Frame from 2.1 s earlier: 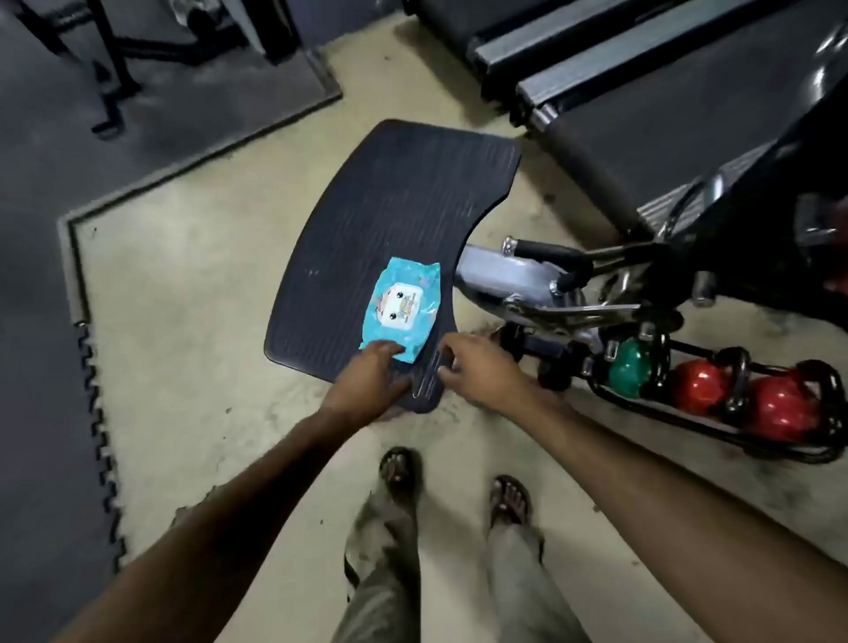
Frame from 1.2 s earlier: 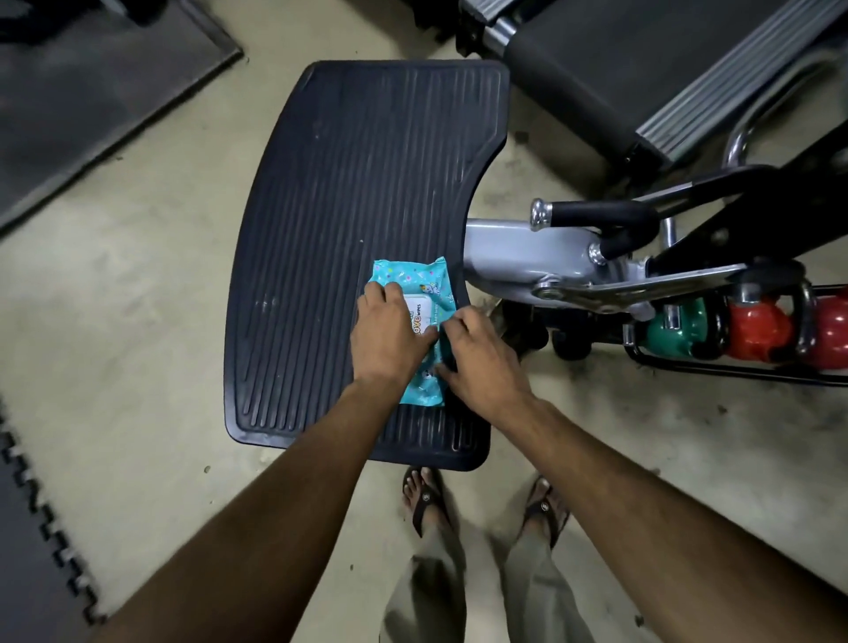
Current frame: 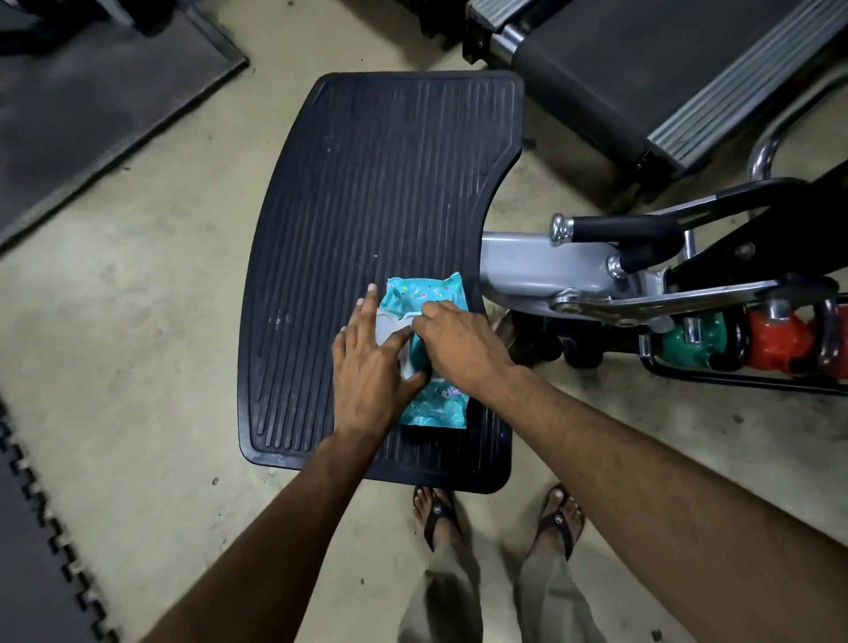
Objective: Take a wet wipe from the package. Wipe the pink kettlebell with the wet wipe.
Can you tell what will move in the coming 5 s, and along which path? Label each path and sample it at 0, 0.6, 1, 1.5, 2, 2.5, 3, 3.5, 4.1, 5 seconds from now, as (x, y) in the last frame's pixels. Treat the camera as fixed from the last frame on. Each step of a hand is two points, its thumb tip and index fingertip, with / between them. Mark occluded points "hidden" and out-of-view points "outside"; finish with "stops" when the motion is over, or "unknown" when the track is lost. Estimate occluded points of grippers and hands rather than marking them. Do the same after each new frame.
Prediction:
white wet wipe: hidden hidden hidden (440, 337) (838, 440) hidden hidden outside outside outside
left hand: (425, 367)/(408, 324) (423, 364)/(407, 326) (423, 362)/(406, 324) (428, 365)/(406, 321) (589, 392)/(646, 390) unknown
right hand: (430, 341)/(417, 328) (423, 342)/(427, 339) (434, 339)/(426, 340) (466, 328)/(463, 335) outside unknown

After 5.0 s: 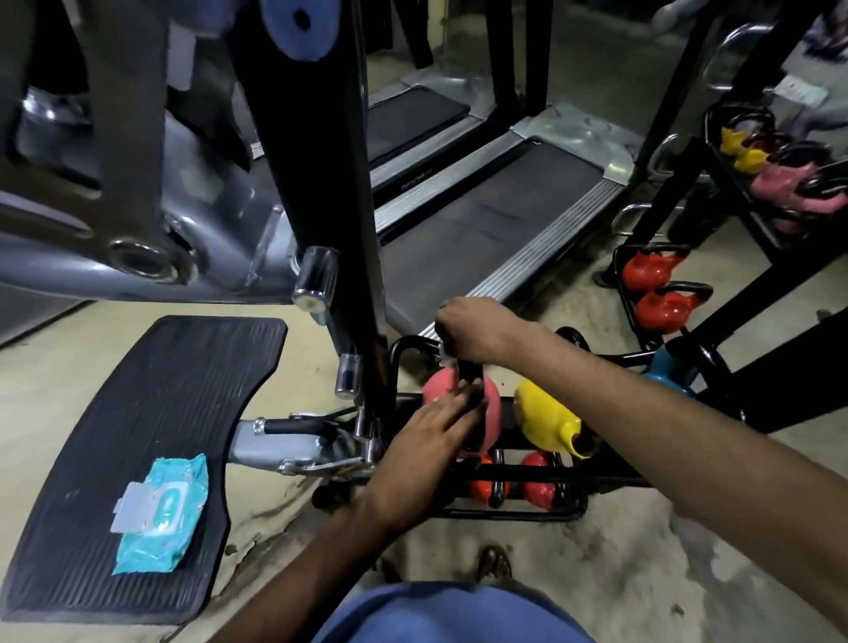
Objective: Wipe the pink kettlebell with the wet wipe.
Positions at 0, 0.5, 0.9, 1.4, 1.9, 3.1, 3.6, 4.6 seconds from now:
white wet wipe: (466, 334) (465, 344) (466, 346) (468, 349) (443, 365) (456, 372) (467, 363) (466, 365)
left hand: (479, 456)/(487, 393) (480, 460)/(481, 392) (476, 472)/(484, 409) (477, 468)/(481, 406) (471, 487)/(477, 431) (470, 495)/(476, 432) (472, 497)/(479, 430) (470, 512)/(477, 441)
right hand: (449, 342)/(455, 338) (479, 351)/(450, 352) (451, 343)/(453, 342) (481, 353)/(449, 359) (443, 357)/(450, 355) (469, 377)/(461, 363) (482, 372)/(460, 368) (481, 373)/(454, 369)

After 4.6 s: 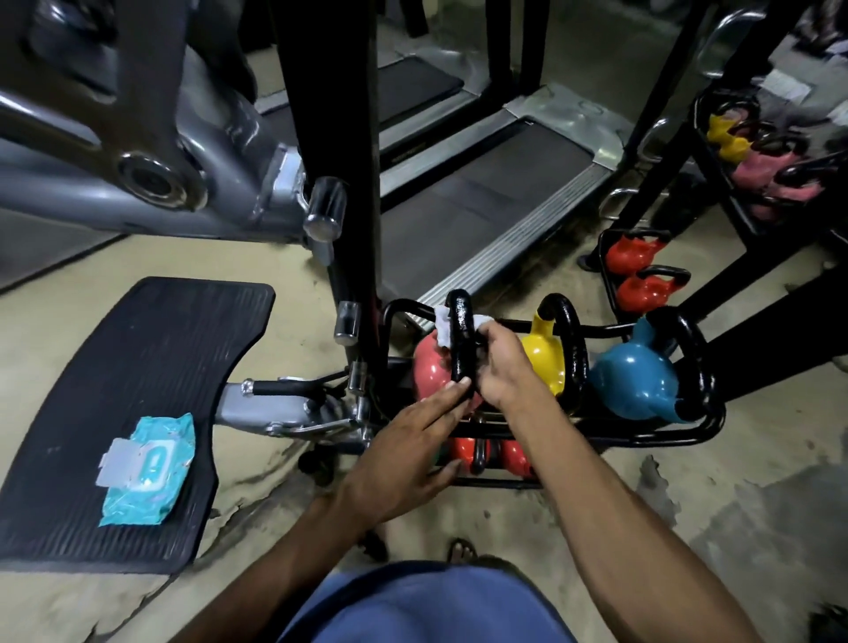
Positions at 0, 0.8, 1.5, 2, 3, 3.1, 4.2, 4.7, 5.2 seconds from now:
white wet wipe: (458, 325) (459, 352) (462, 338) (455, 354) (443, 376) (441, 378) (440, 390) (483, 357) (450, 381)
left hand: (459, 457)/(468, 392) (481, 449)/(471, 399) (459, 450)/(469, 402) (445, 442)/(451, 394) (453, 440)/(446, 387) (456, 441)/(444, 389) (446, 440)/(435, 380) (453, 437)/(440, 375) (450, 441)/(438, 393)
right hand: (473, 332)/(446, 328) (471, 356)/(467, 343) (470, 349)/(466, 341) (467, 361)/(465, 350) (443, 381)/(451, 364) (454, 375)/(453, 365) (448, 383)/(450, 371) (480, 370)/(471, 364) (465, 392)/(454, 384)

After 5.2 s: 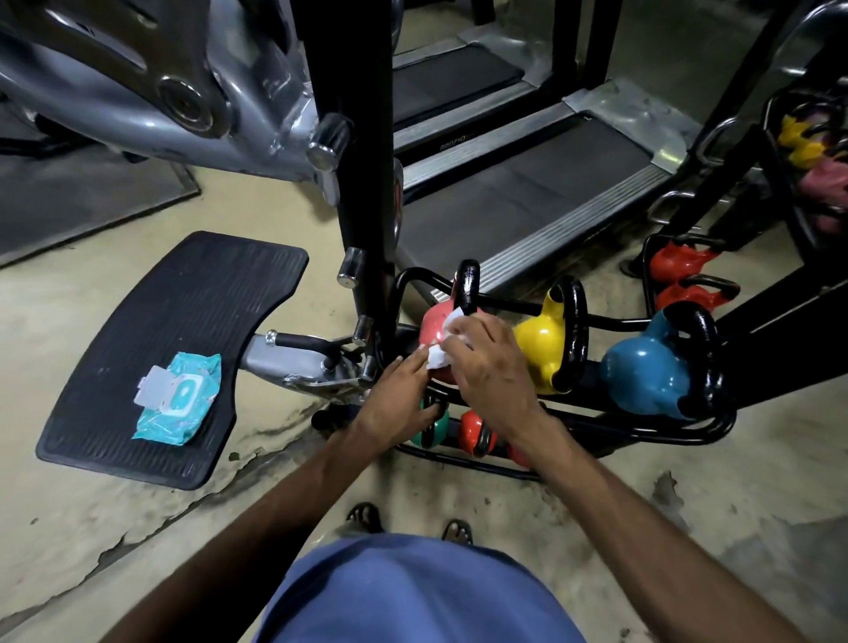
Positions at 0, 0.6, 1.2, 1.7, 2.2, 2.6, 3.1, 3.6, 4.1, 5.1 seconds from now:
white wet wipe: (445, 341) (447, 359) (461, 343) (431, 356) (444, 358) (455, 360) (479, 263) (450, 294) (445, 283) hidden
left hand: (443, 402)/(439, 358) (441, 406)/(439, 344) (442, 404)/(439, 343) (436, 411)/(437, 358) (437, 408)/(435, 357) (436, 405)/(439, 347) (445, 398)/(447, 336) (455, 390)/(476, 326) (456, 387)/(473, 325) (449, 392)/(472, 323)
right hand: (458, 353)/(449, 344) (466, 360)/(456, 359) (470, 335)/(455, 316) (444, 353)/(436, 359) (449, 362)/(452, 356) (475, 358)/(469, 355) (466, 264)/(474, 275) (446, 277)/(457, 278) (450, 264)/(451, 256) (465, 251)/(473, 249)

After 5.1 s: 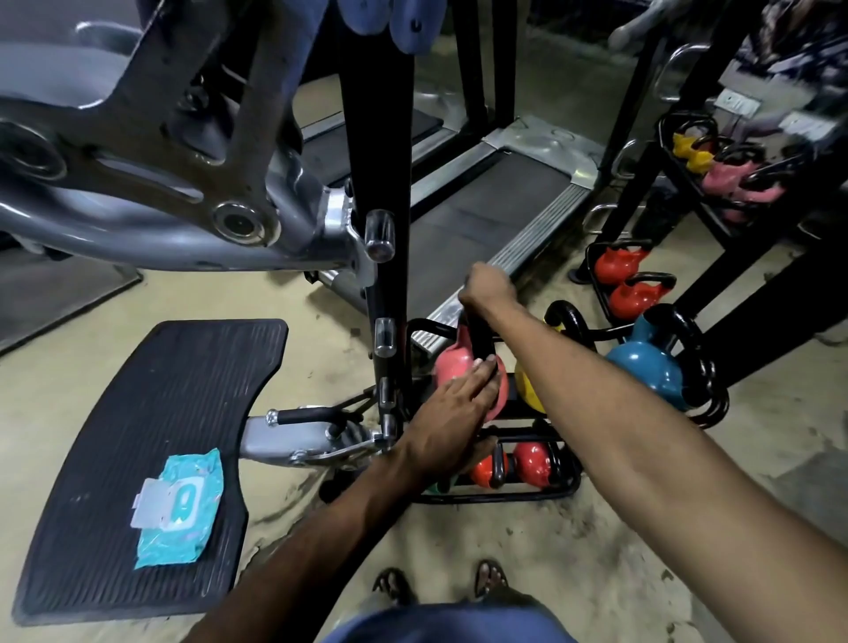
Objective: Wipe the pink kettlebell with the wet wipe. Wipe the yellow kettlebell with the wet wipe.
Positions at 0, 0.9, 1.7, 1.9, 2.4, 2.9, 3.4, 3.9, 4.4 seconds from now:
white wet wipe: hidden (493, 316) (489, 371) (501, 350) (547, 342) (559, 303) (546, 331) (567, 308) (557, 339)
left hand: (492, 434)/(498, 364) (478, 456)/(502, 385) (486, 472)/(497, 400) (492, 468)/(500, 399) (548, 403)/(538, 362) (583, 399)/(597, 336) (598, 392)/(598, 341) (583, 394)/(593, 340) (591, 397)/(596, 342)
right hand: (466, 296)/(471, 293) (487, 336)/(489, 336) (505, 377)/(499, 372) (499, 362)/(491, 369) (562, 343)/(557, 337) (563, 292)/(558, 296) (542, 305)/(538, 298) (564, 321)/(552, 319) (545, 313)/(538, 314)

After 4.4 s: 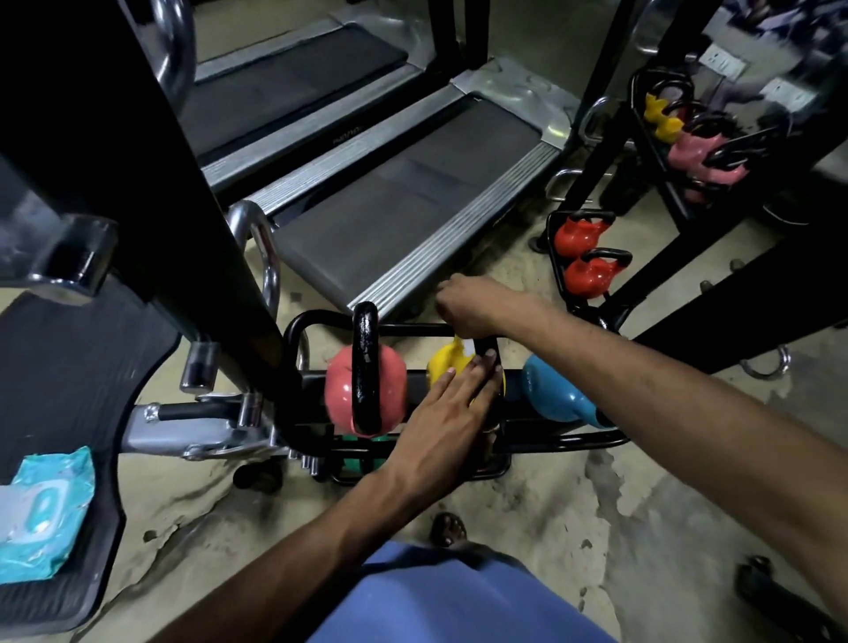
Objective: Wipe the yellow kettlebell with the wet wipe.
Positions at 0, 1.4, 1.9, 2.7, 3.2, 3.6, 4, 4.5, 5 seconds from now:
white wet wipe: (468, 345) (453, 325) (464, 311) (460, 316) (476, 335) (472, 324) (461, 364) (495, 347) (481, 335)
left hand: (486, 426)/(498, 361) (484, 437)/(496, 366) (492, 432)/(497, 360) (489, 468)/(498, 395) (509, 463)/(502, 394) (517, 468)/(504, 399) (511, 476)/(506, 417) (494, 488)/(509, 412) (485, 502)/(495, 430)
right hand: (456, 314)/(450, 313) (466, 311)/(467, 305) (480, 293)/(487, 284) (463, 329)/(461, 324) (488, 345)/(474, 345) (483, 323)/(482, 311) (461, 354)/(473, 349) (495, 362)/(493, 364) (489, 340)/(487, 338)

